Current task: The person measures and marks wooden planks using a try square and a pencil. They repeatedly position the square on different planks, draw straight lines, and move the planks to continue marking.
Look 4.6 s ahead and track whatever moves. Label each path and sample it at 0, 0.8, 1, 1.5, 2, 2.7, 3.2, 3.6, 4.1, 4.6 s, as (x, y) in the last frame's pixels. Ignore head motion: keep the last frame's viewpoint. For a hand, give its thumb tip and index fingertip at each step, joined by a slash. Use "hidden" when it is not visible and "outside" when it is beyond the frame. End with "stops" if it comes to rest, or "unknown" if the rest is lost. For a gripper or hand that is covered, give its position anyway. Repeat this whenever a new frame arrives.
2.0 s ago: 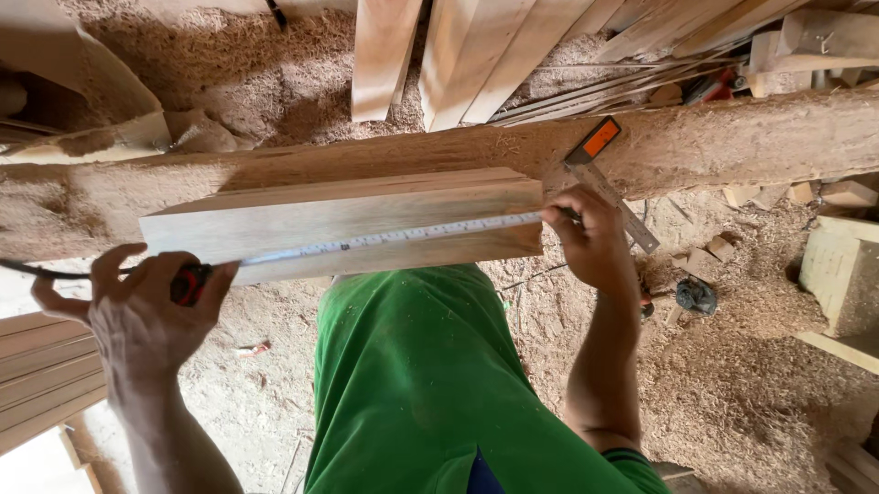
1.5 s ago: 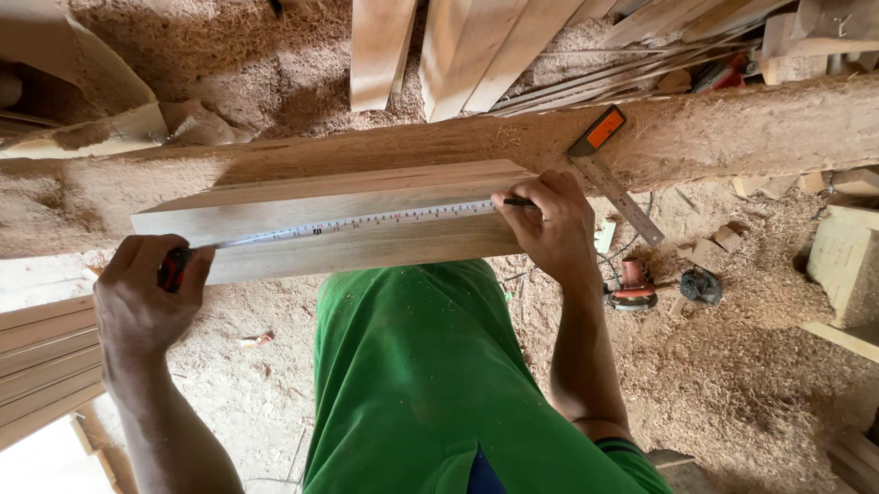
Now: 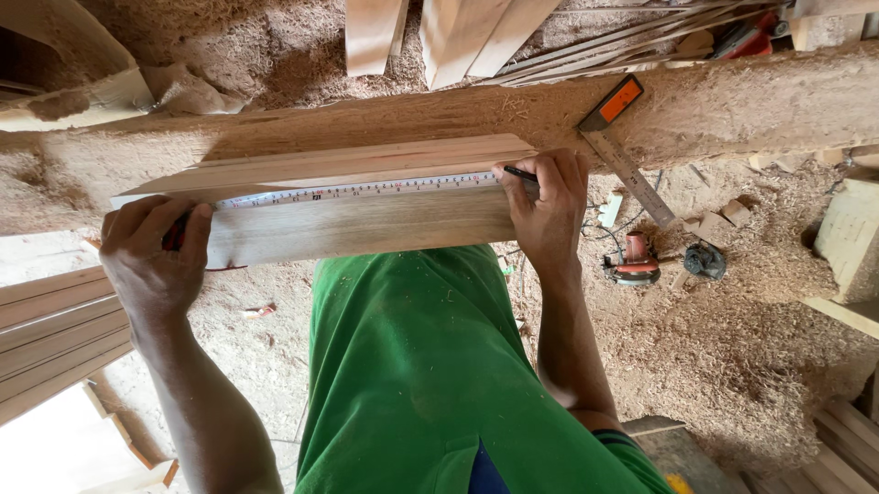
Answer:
red and black tape measure: (176, 231) (113, 217) (80, 227) (89, 230) (82, 235) (76, 210) (113, 187) (114, 186) stops
black pencil: (523, 174) (516, 159) (521, 159) (530, 163) (527, 159) (529, 162) (405, 138) (262, 152) (259, 156) (262, 161)
left hand: (195, 213)/(191, 212) (150, 202)/(130, 202) (122, 204)/(102, 209) (132, 210)/(122, 211) (119, 215)/(106, 220) (131, 195)/(123, 202) (140, 186)/(132, 190) stops
right hand: (496, 172)/(520, 173) (497, 158)/(525, 163) (500, 156)/(530, 167) (514, 161)/(539, 162) (509, 160)/(533, 161) (505, 154)/(530, 157) (395, 133)/(392, 161) (216, 158)/(230, 160) (216, 166)/(235, 175) (222, 173)/(231, 169)

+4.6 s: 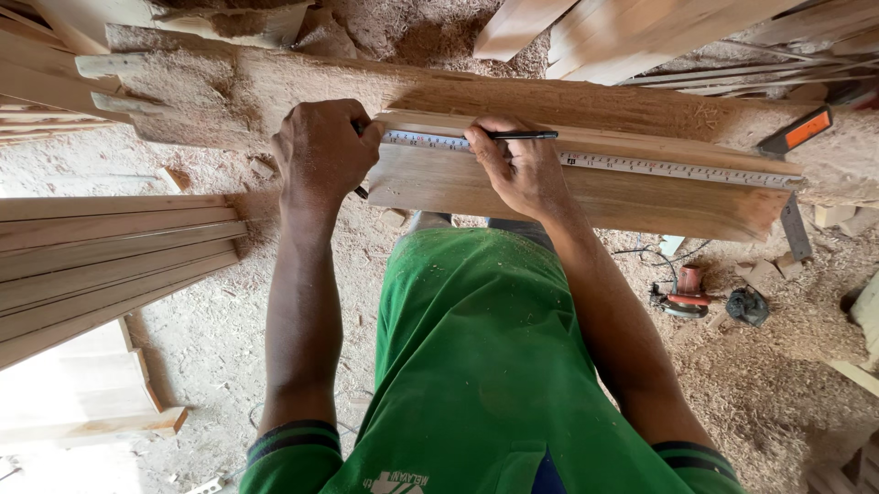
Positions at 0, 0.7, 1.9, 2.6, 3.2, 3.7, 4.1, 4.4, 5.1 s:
red and black tape measure: (358, 126) (360, 125) (358, 122) (356, 122) (359, 117) (363, 146) (347, 141) (333, 131) (350, 107)
black pencil: (511, 134) (510, 138) (521, 134) (556, 106) (823, 192) (861, 220) (790, 199) stops
left hand: (376, 127)/(365, 129) (377, 130)/(365, 133) (374, 126)/(364, 130) (374, 125)/(364, 129) (388, 120)/(370, 126) (335, 153)/(324, 155) (310, 161)/(302, 171) (294, 163)/(284, 178) (346, 123)/(333, 125)
right hand: (470, 138)/(472, 136) (472, 138)/(474, 135) (482, 133)/(483, 133) (517, 100)/(499, 113) (802, 176)/(805, 184) (820, 179)/(811, 176) (744, 167)/(739, 165) (739, 169)/(732, 168) (732, 174)/(732, 168)

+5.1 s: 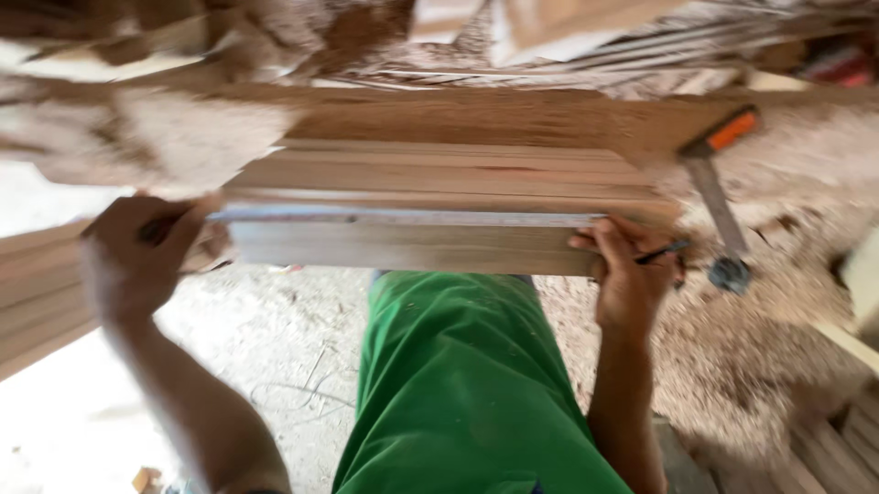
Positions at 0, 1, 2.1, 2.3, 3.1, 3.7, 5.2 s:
red and black tape measure: (157, 229) (162, 215) (150, 224) (157, 221) (154, 221) (136, 214) (146, 210)
black pencil: (657, 254) (654, 244) (651, 247) (649, 251) (647, 238) (643, 212) (653, 207)
left hand: (191, 215)/(178, 218) (194, 192)/(188, 197) (183, 199)/(178, 204) (187, 201)/(188, 206) (180, 207)/(183, 207) (166, 200)/(164, 198) (172, 195)/(178, 198)
right hand: (603, 227)/(605, 219) (598, 222)/(600, 220) (593, 228)/(596, 222) (595, 229)/(599, 226) (595, 215)/(597, 211) (589, 195)/(591, 193) (598, 195)/(598, 194)

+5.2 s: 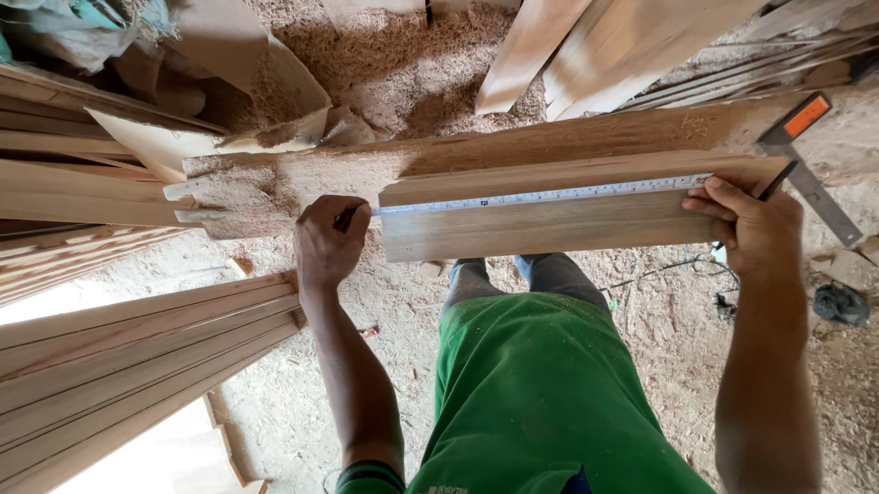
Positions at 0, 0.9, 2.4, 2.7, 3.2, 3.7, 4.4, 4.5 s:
red and black tape measure: (345, 217) (352, 282) (306, 217) stops
black pencil: (775, 182) (756, 170) (478, 217) (466, 238) (468, 243) (470, 244) (464, 235) (477, 217)
steel try square with orange handle: (803, 180) (750, 128) (328, 263) (326, 250) (330, 241) (331, 238) stops
left hand: (359, 208)/(360, 212) (323, 288)/(329, 267) (286, 243)/(278, 238) (284, 228)/(276, 227) (288, 213)/(279, 210) stops
right hand: (716, 181)/(715, 181) (743, 179)/(763, 171) (464, 229)/(472, 206) (460, 233)/(462, 211) (460, 237)/(459, 217) (462, 239)/(461, 220) (465, 237)/(461, 218) (469, 220)/(469, 214)

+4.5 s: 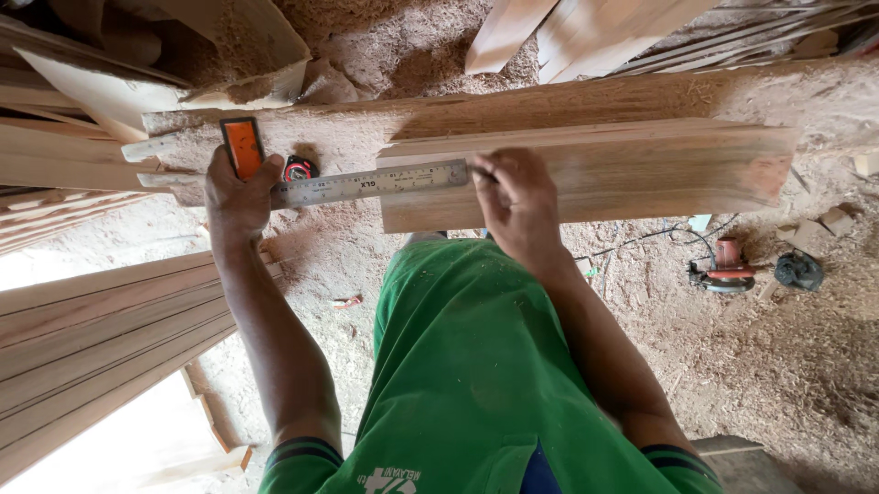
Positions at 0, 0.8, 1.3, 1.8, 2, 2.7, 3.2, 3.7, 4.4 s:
black pencil: (485, 173) (468, 150) (467, 152) (550, 104) (573, 128) (410, 214) (369, 218) (367, 220) (376, 198)
steel try square with orange handle: (327, 189) (324, 189) (322, 189) (327, 184) (321, 179) (353, 255) (328, 195) (320, 199) (321, 193)
left hand: (277, 159)/(260, 161) (281, 160)/(263, 160) (278, 159)/(259, 161) (273, 157)/(256, 159) (266, 153)/(249, 155) (357, 289)/(353, 274) (357, 238)/(358, 224) (352, 241)/(358, 228) (353, 233)/(361, 221)
right hand: (477, 176)/(476, 170) (434, 156)/(438, 161) (432, 157)/(436, 159) (535, 97)/(509, 94) (540, 112)/(517, 102) (370, 219)/(384, 219) (345, 220)/(325, 200) (345, 225)/(328, 202) (351, 208)/(340, 188)

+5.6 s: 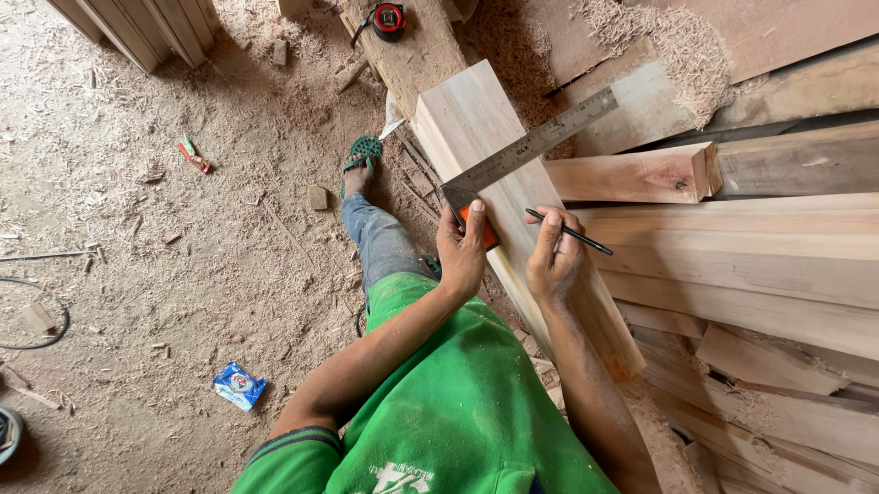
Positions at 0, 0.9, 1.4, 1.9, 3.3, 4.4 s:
black pencil: (569, 232) (552, 102) (559, 136) (566, 168) hidden (549, 180)
steel try square with orange handle: (494, 166) (492, 168) (494, 168) (488, 161) (482, 163) (479, 144)
left hand: (477, 203)/(480, 200) (485, 202)/(477, 197) (485, 204)/(479, 196) (475, 198)/(473, 195) (474, 199)/(468, 195) (464, 182)/(460, 178)
right hand: (552, 216)/(542, 209) (522, 103)/(522, 125) (512, 105)/(516, 116) (551, 152)/(532, 162) (506, 108)/(512, 121) (537, 164)/(522, 173)

